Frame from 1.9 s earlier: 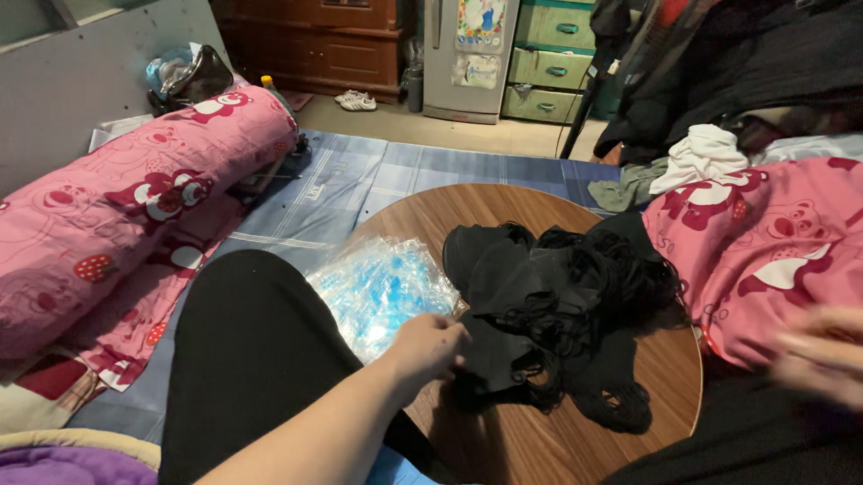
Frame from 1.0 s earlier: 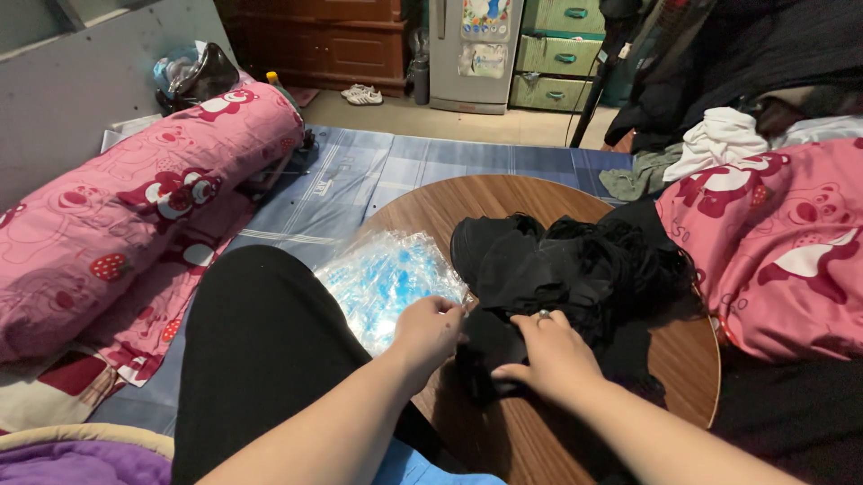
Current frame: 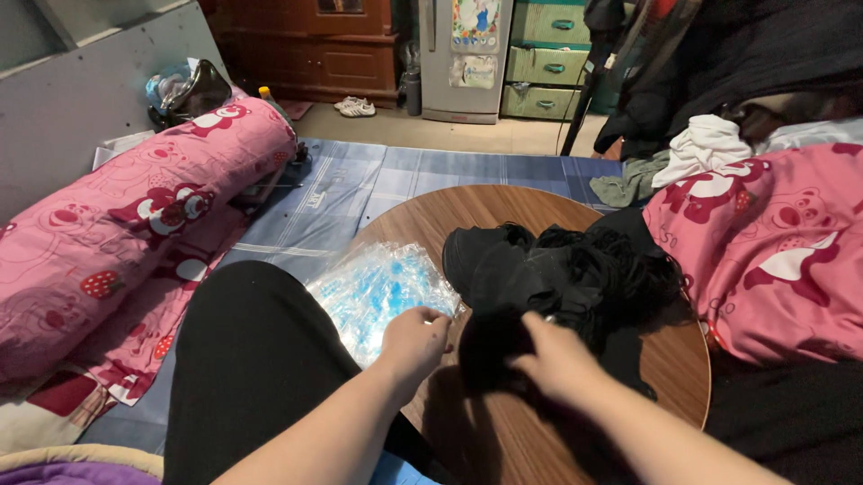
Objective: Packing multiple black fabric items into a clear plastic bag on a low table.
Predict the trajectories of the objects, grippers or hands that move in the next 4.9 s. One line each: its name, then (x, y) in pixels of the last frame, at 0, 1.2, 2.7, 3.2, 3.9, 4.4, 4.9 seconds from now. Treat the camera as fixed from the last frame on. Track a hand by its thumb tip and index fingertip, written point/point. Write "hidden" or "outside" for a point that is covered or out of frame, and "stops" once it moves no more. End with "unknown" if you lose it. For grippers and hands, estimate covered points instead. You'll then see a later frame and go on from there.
stack of black fabric masks: (499, 348) (530, 336) stops
black fabric mask: hidden (543, 271) (458, 307) (461, 317) (468, 342) (459, 332) (479, 337)
black fabric mask: hidden hidden hidden (537, 308) (553, 277) (499, 313) (487, 326)
left hand: (439, 321)/(452, 326) (441, 317)/(445, 320) (431, 274)/(461, 275) (437, 281)/(452, 301) (456, 303)/(471, 328) (453, 279)/(478, 303) (434, 261)/(500, 280)
right hand: (516, 364)/(523, 335) (561, 279)/(555, 262) (455, 410)/(432, 359) (537, 313)/(557, 291) (583, 280)/(594, 281) (521, 297)/(514, 275) (505, 303)/(498, 286)

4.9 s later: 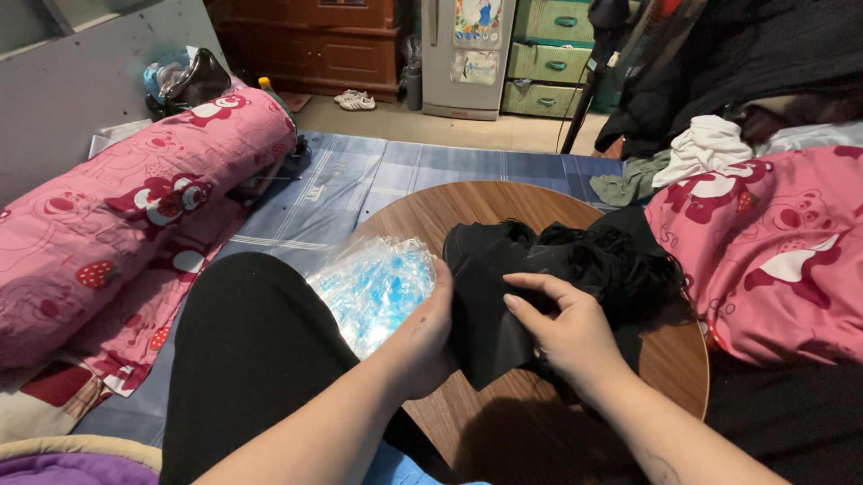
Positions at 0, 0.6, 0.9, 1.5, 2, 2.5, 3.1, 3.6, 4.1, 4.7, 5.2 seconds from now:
black fabric mask: (483, 334) (489, 333) (489, 333) (489, 337) (462, 307) (452, 315) (459, 321) (478, 335) (486, 339) stops
black fabric mask: hidden hidden hidden hidden hidden (537, 314) (543, 291) (497, 322) (491, 328) hidden hidden
left hand: (440, 258)/(504, 277) (487, 293)/(503, 301) (487, 291)/(502, 304) (488, 293)/(495, 312) (431, 277)/(437, 292) (433, 288)/(440, 305) (452, 288)/(459, 310) (462, 271)/(498, 306) (454, 263)/(506, 295) (490, 299)/(499, 318) (497, 295)/(504, 323)
right hand: (508, 301)/(502, 284) (508, 302)/(503, 286) (508, 301)/(503, 286) (498, 313)/(505, 308) (532, 298)/(544, 293) (548, 328)/(572, 294) (567, 267)/(573, 261) (505, 303)/(508, 290) (500, 308)/(504, 294) (500, 310)/(505, 301) (495, 320)/(505, 320)

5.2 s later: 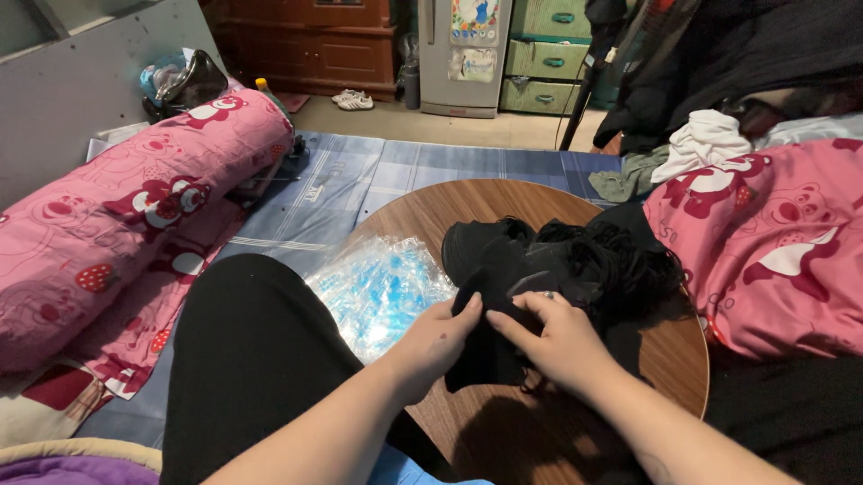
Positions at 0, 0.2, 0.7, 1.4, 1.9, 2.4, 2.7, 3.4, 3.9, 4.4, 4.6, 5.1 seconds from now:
black fabric mask: (485, 342) (480, 327) (447, 303) (457, 315) (457, 319) (473, 334) (479, 331) (486, 333) (483, 342) (461, 305) (458, 301) (449, 308)
black fabric mask: hidden hidden (531, 313) (540, 306) (538, 270) (495, 318) (487, 320) hidden hidden hidden hidden hidden
left hand: (494, 293)/(502, 321) (463, 279)/(471, 305) (415, 273)/(424, 292) (434, 283)/(438, 305) (451, 282)/(456, 305) (466, 265)/(487, 298) (447, 253)/(484, 288) (480, 288)/(499, 297) (485, 290)/(494, 314) (426, 269)/(439, 290) (425, 264)/(436, 287) (416, 272)/(425, 295)
right hand: (493, 318)/(504, 318) (503, 320)/(514, 323) (528, 306)/(545, 288) (562, 307)/(580, 301) (567, 263)/(574, 250) (501, 303)/(506, 278) (500, 304)/(504, 278) (498, 308)/(501, 296) (490, 316)/(500, 313) (514, 306)/(526, 317) (515, 296)/(525, 285) (542, 328)/(568, 285)

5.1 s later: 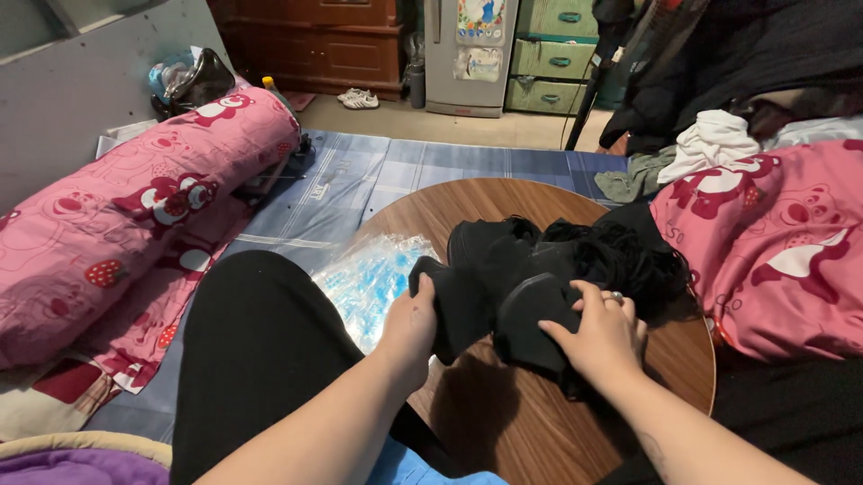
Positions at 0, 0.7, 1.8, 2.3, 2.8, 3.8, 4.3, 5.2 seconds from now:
black fabric mask: (456, 307) (463, 312) (481, 331) (489, 330) (491, 329) (448, 304) (458, 315) (482, 327)
black fabric mask: (534, 315) (543, 305) (500, 319) (494, 323) hidden hidden hidden hidden
black fabric mask: hidden hidden hidden hidden hidden (537, 315) (544, 302) (495, 314)
left hand: (423, 271)/(431, 294) (435, 274)/(438, 296) (472, 262)/(497, 298) (459, 256)/(504, 299) (486, 293)/(503, 300) (420, 274)/(426, 290) (439, 284)/(440, 299) (461, 248)/(495, 285)
right hand: (548, 328)/(574, 285) (560, 319)/(586, 302) (508, 301)/(516, 280) (506, 307)/(512, 288) (509, 302)/(516, 285) (548, 322)/(577, 293) (573, 303)/(588, 294) (506, 303)/(510, 278)

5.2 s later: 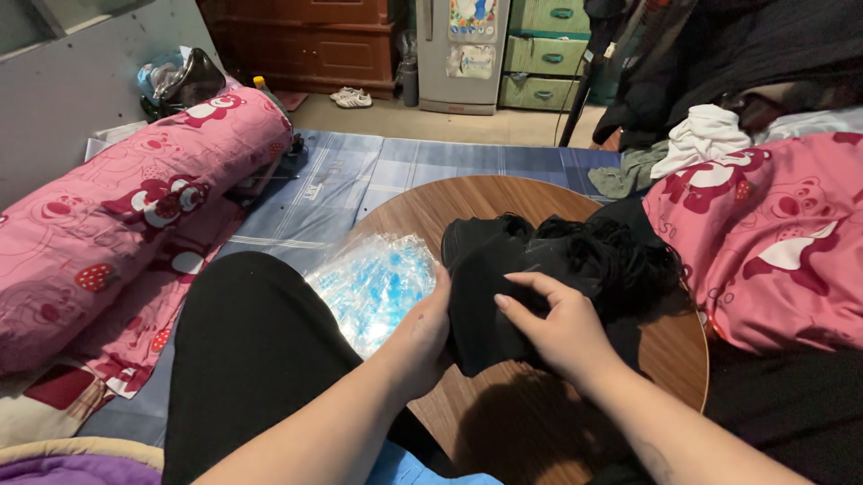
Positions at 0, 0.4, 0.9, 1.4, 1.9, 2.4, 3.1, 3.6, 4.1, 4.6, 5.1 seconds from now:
black fabric mask: (475, 326) (478, 325) (484, 329) (486, 340) (471, 302) (447, 300) (450, 306) (454, 307) (461, 324) (481, 327) (483, 326)
black fabric mask: hidden hidden hidden hidden hidden (529, 309) (537, 299) (561, 266) (499, 302) (489, 316) (488, 318)
left hand: (451, 247)/(487, 284) (430, 262)/(487, 284) (483, 290)/(493, 297) (485, 298)/(490, 317) (437, 270)/(444, 287) (416, 270)/(420, 284) (424, 273)/(427, 289) (435, 272)/(439, 291) (461, 274)/(481, 287) (433, 266)/(477, 292) (438, 260)/(492, 280)
right hand: (499, 301)/(503, 276) (499, 306)/(500, 287) (496, 307)/(499, 288) (490, 323)/(495, 316) (512, 318)/(521, 323) (531, 331)/(559, 290) (564, 298)/(575, 297) (587, 260)/(587, 252) (525, 281)/(518, 273) (509, 296)/(506, 295) (507, 298)/(506, 298)

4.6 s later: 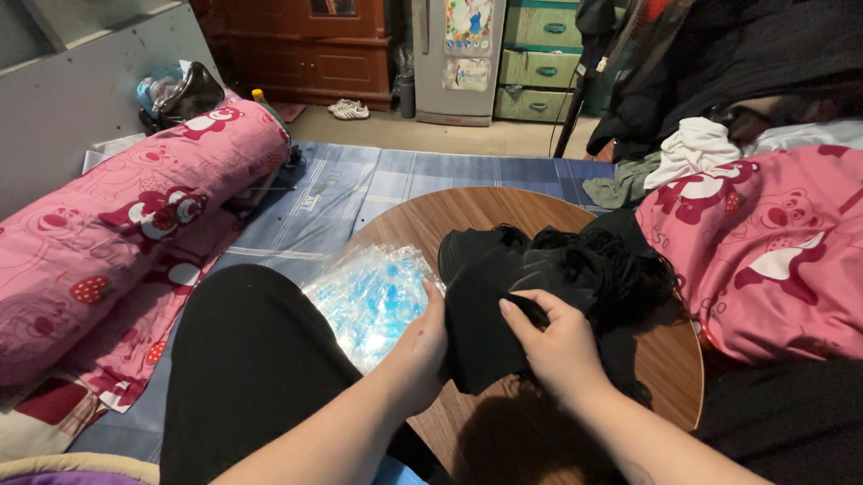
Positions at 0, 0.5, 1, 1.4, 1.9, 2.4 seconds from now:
black fabric mask: (477, 337) (480, 336) (483, 338) (482, 357) (482, 353) (488, 344)
left hand: (430, 277)/(473, 302) (435, 271)/(488, 290) (479, 305)/(491, 315) (491, 317)/(498, 322) (494, 308)/(487, 307) (480, 309)/(469, 272)
right hand: (505, 306)/(502, 305) (503, 308)/(502, 308) (505, 310)/(510, 292) (499, 323)/(494, 312) (489, 325)/(486, 309) (489, 319)/(492, 302)

